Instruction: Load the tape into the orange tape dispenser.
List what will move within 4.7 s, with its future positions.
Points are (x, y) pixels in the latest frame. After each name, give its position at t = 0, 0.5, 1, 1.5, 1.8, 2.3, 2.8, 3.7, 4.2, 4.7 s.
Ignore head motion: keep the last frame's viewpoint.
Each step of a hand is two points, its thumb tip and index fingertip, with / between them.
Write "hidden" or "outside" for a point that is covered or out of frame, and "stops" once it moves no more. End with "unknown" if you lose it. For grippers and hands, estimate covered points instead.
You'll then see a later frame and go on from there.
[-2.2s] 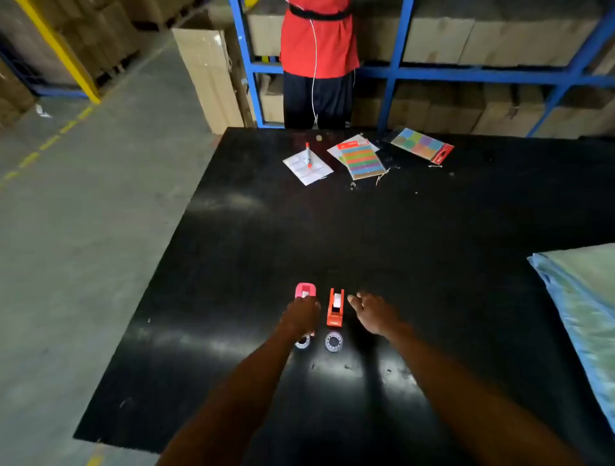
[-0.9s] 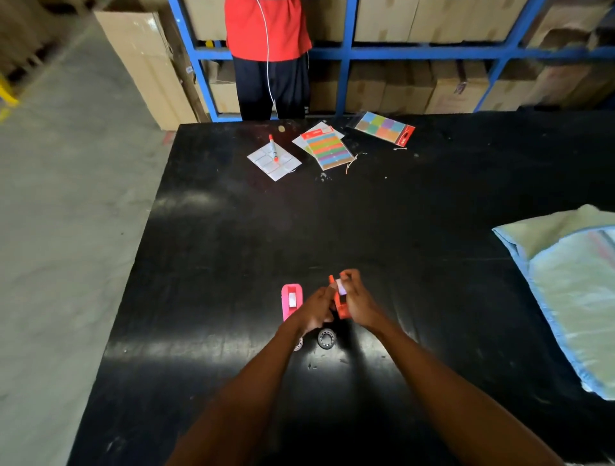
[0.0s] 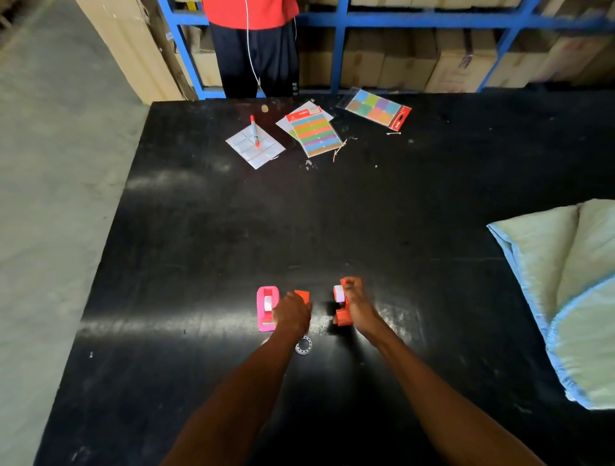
orange tape dispenser body: (344, 306) (341, 309) (375, 322) (376, 347) (356, 338) (343, 345) (341, 338) (360, 314) (354, 312) (341, 318)
orange dispenser side cover: (302, 299) (308, 331) (306, 324) (306, 324) (306, 324) (306, 324) (306, 324) (312, 299) (343, 313) (336, 322)
small tape roll: (304, 344) (304, 344) (304, 344) (304, 344) (304, 345) (330, 344) (334, 326) (356, 299) (352, 300) (341, 303)
small tape roll: (338, 293) (337, 296) (338, 321) (344, 354) stops
left hand: (310, 301)/(290, 299) (315, 282)/(303, 288) (342, 329)/(336, 322) (352, 362)/(338, 338) (310, 358)/(298, 338) (336, 356)/(330, 340) (336, 323)/(338, 333) (312, 309)/(298, 295) (340, 305)/(350, 306) (339, 313)/(347, 313)
right hand: (344, 286)/(340, 284) (344, 286)/(339, 288) (379, 302)/(375, 302) (380, 329)/(373, 328) (356, 320)/(351, 320) (336, 324)/(330, 319) (339, 315)/(328, 318) (366, 293)/(354, 291) (361, 291)/(352, 292) (352, 294)/(342, 300)

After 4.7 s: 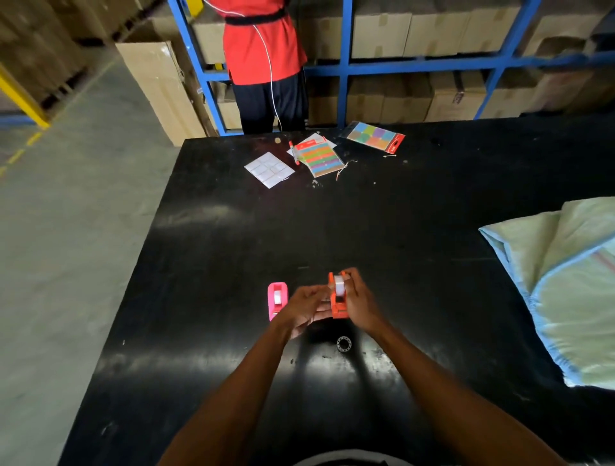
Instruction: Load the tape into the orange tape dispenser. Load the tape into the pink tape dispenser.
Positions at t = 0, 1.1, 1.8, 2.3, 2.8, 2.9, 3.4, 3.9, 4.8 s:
orange tape dispenser body: (339, 297) (308, 294) (302, 267) (325, 282) (322, 295) (322, 297) (318, 295) (317, 288) (317, 288)
orange dispenser side cover: (332, 293) (296, 292) (290, 262) (314, 264) (315, 280) (315, 283) (310, 291) (307, 287) (307, 287)
small tape roll: (339, 285) (308, 279) (301, 260) (327, 271) (323, 286) stops
left hand: (336, 289)/(344, 292) (299, 277)/(316, 286) (294, 262)/(309, 270) (322, 261)/(329, 278) (317, 281)/(319, 283) (315, 287)/(317, 285) (293, 286)/(301, 286) (271, 324)/(271, 286) (275, 314)/(268, 269)
right hand: (347, 274)/(340, 281) (305, 282)/(301, 268) (299, 288)/(300, 288) (333, 274)/(326, 285) (326, 284)/(321, 280) (326, 290)/(321, 283) (322, 281)/(322, 275) (275, 303)/(277, 287) (284, 295)/(284, 290)

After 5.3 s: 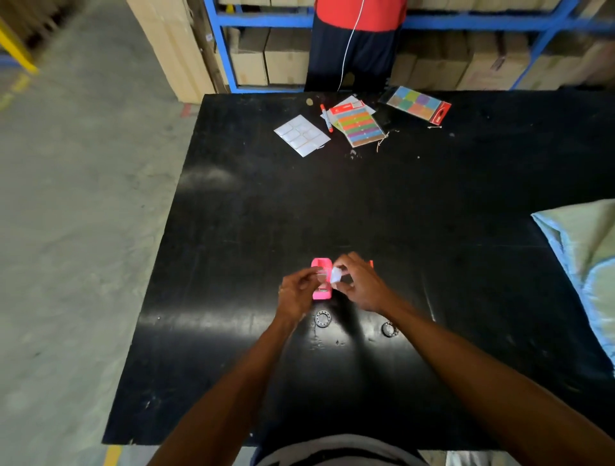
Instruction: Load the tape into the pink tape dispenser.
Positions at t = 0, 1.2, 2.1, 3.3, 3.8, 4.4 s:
small tape roll: (322, 318) (323, 309) (325, 289) (334, 287) (335, 287) (330, 282)
small tape roll: (335, 275) hidden (346, 325) stops
left hand: (322, 281)/(322, 274) (310, 289)/(310, 283) (319, 294)/(323, 289) (328, 292)/(327, 284) (330, 290)/(327, 283) (323, 283)/(329, 281)
right hand: (335, 284)/(335, 272) (317, 319)/(325, 303) (326, 299)/(327, 279) (337, 280)/(334, 280) (339, 282)/(339, 279) (331, 290)/(331, 273)

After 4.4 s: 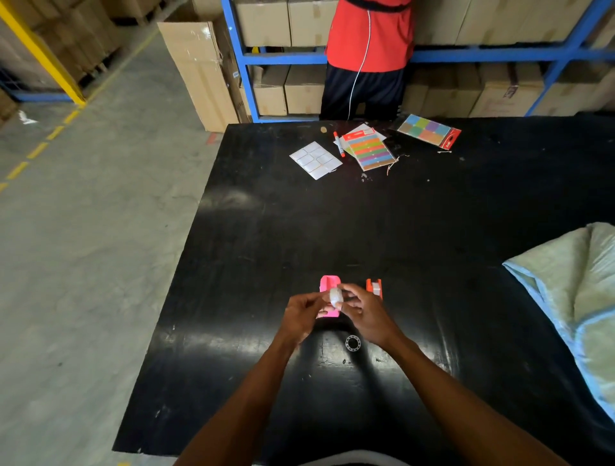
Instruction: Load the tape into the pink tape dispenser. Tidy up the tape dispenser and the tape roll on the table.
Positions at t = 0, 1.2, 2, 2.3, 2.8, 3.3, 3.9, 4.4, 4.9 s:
left hand: (328, 298)/(335, 296) (345, 304)/(332, 310) (322, 298)/(324, 277) (322, 298)/(322, 278) (322, 299)/(324, 276) (319, 302)/(322, 281) (321, 301)/(321, 279) (324, 300)/(325, 279) (325, 299)/(325, 281)
right hand: (337, 305)/(337, 288) (335, 320)/(330, 301) (330, 297)/(330, 284) (331, 296)/(331, 285) (331, 292)/(329, 280) (330, 296)/(331, 282) (331, 283)/(333, 279) (337, 324)/(331, 310) (339, 322)/(335, 318)

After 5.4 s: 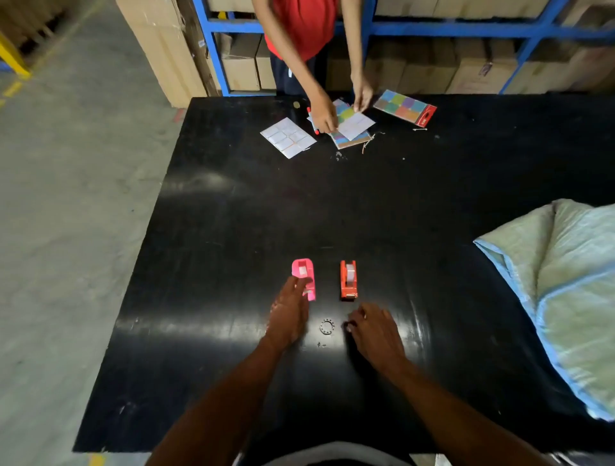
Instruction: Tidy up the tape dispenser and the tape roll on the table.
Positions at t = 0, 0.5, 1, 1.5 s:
small tape roll: (370, 331) (377, 344) (295, 297) (268, 268)
small tape roll: (327, 327) (327, 328) (264, 288) (264, 275)
left hand: (305, 297)/(309, 281) (329, 346)/(338, 337) (265, 296)/(262, 281) (262, 281)/(265, 273)
right hand: (353, 327)/(355, 327) (371, 352)/(372, 336) (302, 301)/(298, 288) (284, 274)/(276, 268)

